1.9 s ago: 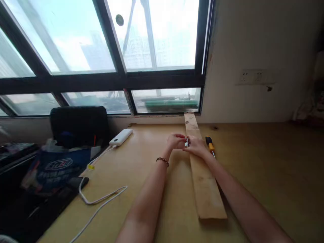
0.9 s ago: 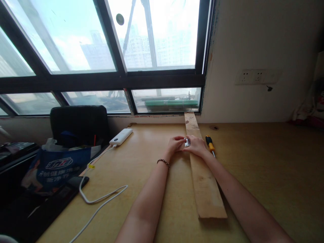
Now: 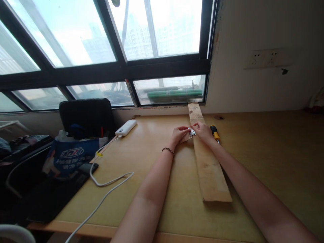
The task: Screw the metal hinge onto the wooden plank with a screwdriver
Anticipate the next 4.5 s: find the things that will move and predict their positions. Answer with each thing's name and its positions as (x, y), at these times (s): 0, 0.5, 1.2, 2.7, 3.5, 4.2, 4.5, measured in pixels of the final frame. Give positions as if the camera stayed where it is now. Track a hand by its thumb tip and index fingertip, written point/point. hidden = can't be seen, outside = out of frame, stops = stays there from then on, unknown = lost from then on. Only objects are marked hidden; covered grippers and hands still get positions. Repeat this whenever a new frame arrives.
small thin wood piece: (186, 138) hidden hidden (147, 147) (129, 148) stops
small metal screw: hidden hidden hidden hidden (181, 161) (187, 151) (187, 151)
left hand: (191, 130)/(190, 129) (191, 129)/(190, 128) (191, 130)/(190, 128) (147, 142)/(149, 143) (160, 132)/(160, 131) (188, 152)/(191, 151) (191, 155)/(194, 155)
right hand: (192, 125)/(195, 127) (193, 127)/(194, 128) (191, 132)/(191, 129) (199, 125)/(198, 128) (178, 163)/(182, 157) (189, 152)/(187, 150) (190, 153)/(187, 151)

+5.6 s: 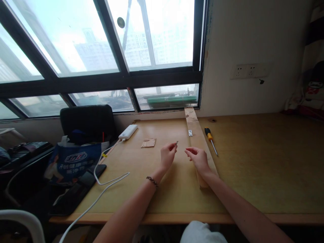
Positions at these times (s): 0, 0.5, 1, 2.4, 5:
small metal screw: (177, 142) (156, 140) hidden hidden (156, 141)
left hand: (177, 146)/(178, 144) (155, 142)/(156, 143) (156, 142)/(154, 142) (155, 142)/(153, 141) (192, 133)/(192, 133)
right hand: (186, 150)/(185, 149) (183, 153)/(182, 152) (182, 155)/(181, 154) (182, 156)/(180, 156) unknown

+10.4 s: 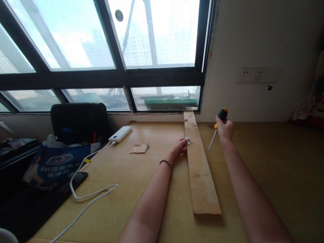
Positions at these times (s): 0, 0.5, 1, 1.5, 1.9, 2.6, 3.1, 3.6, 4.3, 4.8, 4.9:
small silver metal hinge: (187, 140) (187, 140) (187, 140) (187, 140) (188, 139) (188, 140) (187, 139) (187, 138) (182, 139) (144, 138) (139, 143)
black and yellow screwdriver: (218, 124) (213, 145) (212, 145) (211, 146) stops
small metal screw: hidden hidden hidden hidden hidden hidden hidden hidden (197, 157) (191, 175) (151, 218)
left hand: (190, 140)/(188, 141) (190, 140)/(188, 142) (190, 140)/(189, 142) (190, 139)/(190, 141) (190, 140)/(190, 142) (190, 140)/(190, 142) (190, 140)/(190, 142) (190, 140)/(189, 142) (186, 139)/(183, 141) (144, 140)/(145, 139) (138, 143)/(140, 143)
right hand: (216, 117)/(218, 121) (207, 141)/(211, 141) (207, 143)/(211, 141) (192, 137)/(192, 136) (188, 143)/(189, 142) (189, 136)/(190, 135) (187, 137)/(189, 137) (188, 134)/(189, 134) (196, 152)/(194, 149) (194, 158)/(191, 157) (194, 159)/(192, 158)

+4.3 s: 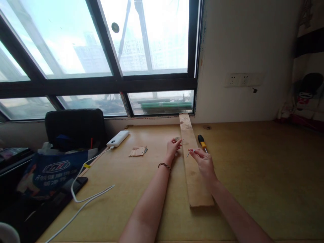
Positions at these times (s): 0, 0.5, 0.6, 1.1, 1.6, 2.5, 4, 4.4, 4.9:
small silver metal hinge: (178, 140) (143, 141) (138, 147) (136, 149) (139, 151) stops
small metal screw: (189, 154) (185, 169) (152, 206) (152, 206) (152, 206) (155, 229) (183, 177) stops
left hand: (182, 140)/(180, 142) (142, 143)/(144, 142) (137, 146)/(138, 147) (136, 150)/(134, 150) (137, 149)/(136, 149) (157, 203)/(159, 202) (184, 166)/(183, 164) (186, 168)/(188, 167) (184, 167)/(186, 165)
right hand: (191, 151)/(189, 149) (189, 157)/(187, 157) (189, 158)/(188, 157) (188, 158)/(184, 159) (186, 160)/(182, 162) (189, 158)/(186, 158) (185, 164)/(184, 162) stops

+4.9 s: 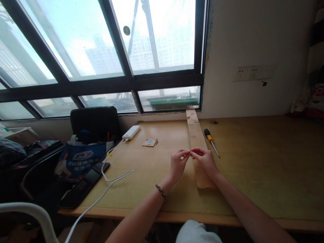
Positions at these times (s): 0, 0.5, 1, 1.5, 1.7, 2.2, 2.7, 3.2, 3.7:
small metal screw: (190, 153) (188, 151) (188, 151) (170, 140) (158, 136) hidden hidden hidden hidden
left hand: (191, 154)/(193, 153) (188, 152)/(188, 149) (189, 154)/(190, 152) (170, 141)/(169, 141) (158, 136)/(157, 136) (160, 144)/(160, 146) (160, 146)/(161, 147) (159, 147)/(160, 143) (159, 147)/(162, 143)

